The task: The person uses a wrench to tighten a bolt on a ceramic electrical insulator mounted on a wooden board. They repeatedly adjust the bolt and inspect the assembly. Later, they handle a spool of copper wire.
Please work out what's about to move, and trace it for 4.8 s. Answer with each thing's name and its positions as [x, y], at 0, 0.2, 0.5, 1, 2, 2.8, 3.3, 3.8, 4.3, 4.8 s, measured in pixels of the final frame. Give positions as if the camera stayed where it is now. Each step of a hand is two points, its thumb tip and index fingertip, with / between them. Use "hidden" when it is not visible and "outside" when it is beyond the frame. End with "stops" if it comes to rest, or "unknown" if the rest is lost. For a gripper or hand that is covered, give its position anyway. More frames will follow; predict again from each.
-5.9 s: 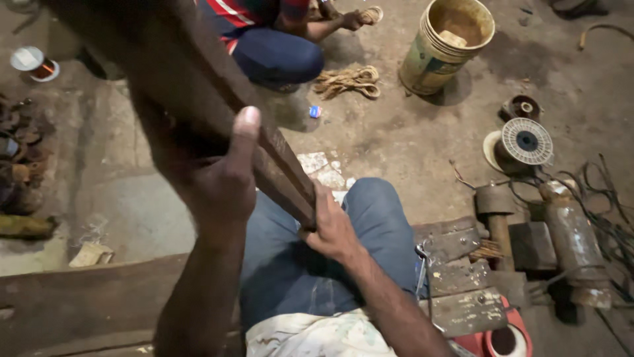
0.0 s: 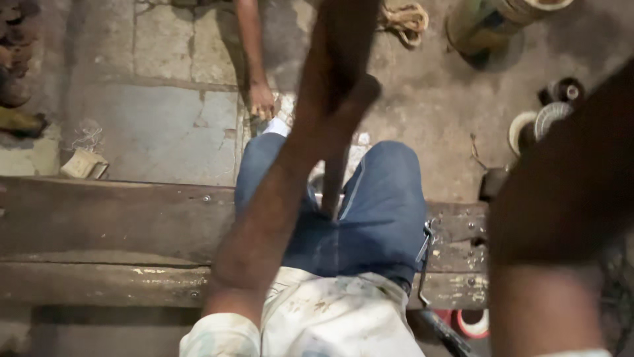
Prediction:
slotted wooden board with ribbed insulators: [342, 69] [330, 56] [407, 27] [219, 145] [184, 234] [177, 274] [174, 262] stops
white spool of copper wire: [276, 128] [276, 128] [276, 128] [276, 128] [276, 128] [276, 128] [356, 114] [347, 154] [331, 163] [328, 161]
left hand: [370, 87]/[334, 6] [335, 81]/[294, 20] [305, 79]/[251, 14] [141, 169]/[118, 126] [120, 280]/[113, 258] [105, 268]/[47, 274] [160, 209]/[127, 182] [325, 120]/[350, 122] [305, 134]/[330, 136] [305, 133]/[327, 134]

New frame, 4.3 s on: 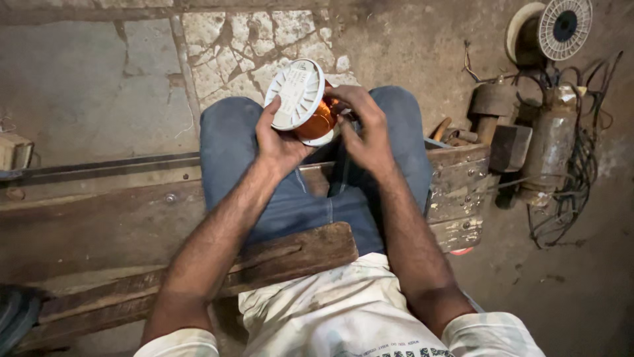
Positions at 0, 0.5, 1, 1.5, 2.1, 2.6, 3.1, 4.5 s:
white spool of copper wire: [305, 102] [302, 101] [288, 90] [289, 85] [289, 82] [290, 82] [288, 95] [299, 161]
left hand: [274, 100]/[306, 95] [274, 98]/[302, 91] [262, 96]/[291, 85] [262, 95]/[289, 81] [260, 93]/[288, 79] [260, 90]/[288, 76] [280, 108]/[306, 86] [294, 143]/[291, 130]
right hand: [342, 119]/[333, 91] [333, 123]/[334, 112] [366, 164]/[365, 155] [376, 181]/[377, 172] [381, 180]/[387, 167] [328, 185]/[328, 170] [349, 179]/[345, 164] [340, 209]/[345, 202]

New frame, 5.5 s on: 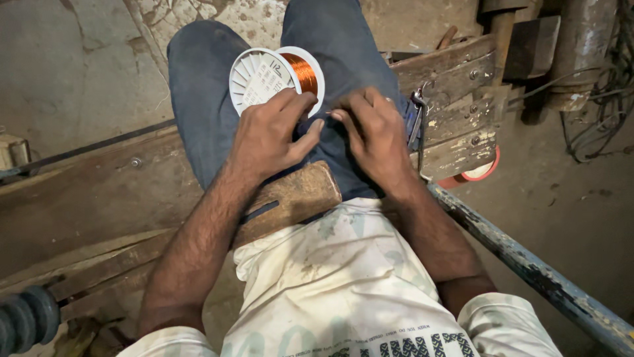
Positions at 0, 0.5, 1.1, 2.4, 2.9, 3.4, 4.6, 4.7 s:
left hand: [317, 125]/[311, 102] [275, 105]/[277, 107] [261, 108]/[262, 107] [258, 112]/[254, 110] [259, 111]/[258, 115] [261, 116]/[258, 114] [284, 128]/[283, 123] [285, 130]/[281, 120]
right hand: [337, 110]/[340, 104] [303, 113]/[304, 102] [293, 105]/[296, 96] [273, 135]/[276, 121] [264, 137]/[264, 120] [312, 113]/[311, 114] [295, 133]/[291, 113] [291, 132]/[288, 118]

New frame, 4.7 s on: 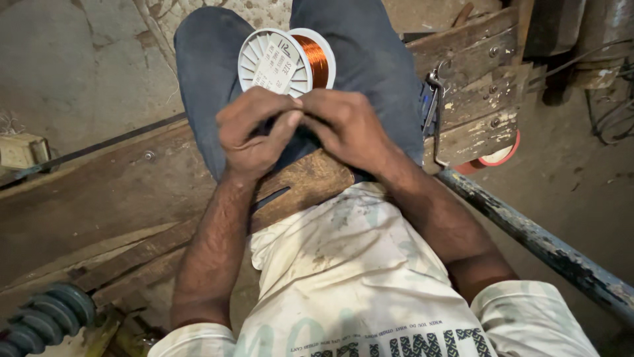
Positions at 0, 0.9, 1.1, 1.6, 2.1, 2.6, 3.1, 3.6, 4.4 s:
white spool of copper wire: [286, 64] [298, 67] [315, 82] [314, 77] stops
left hand: [296, 111]/[292, 101] [296, 112]/[274, 18] [309, 111]/[284, 27] [312, 88]/[280, 23] [308, 79]/[276, 18] stops
right hand: [302, 114]/[299, 99] [349, 57]/[341, 50] [373, 24]/[366, 19] [353, 18]/[356, 18] [320, 87]/[327, 57] [320, 124]/[326, 119] [323, 115]/[327, 83] [333, 99]/[321, 87] [372, 43]/[384, 24]

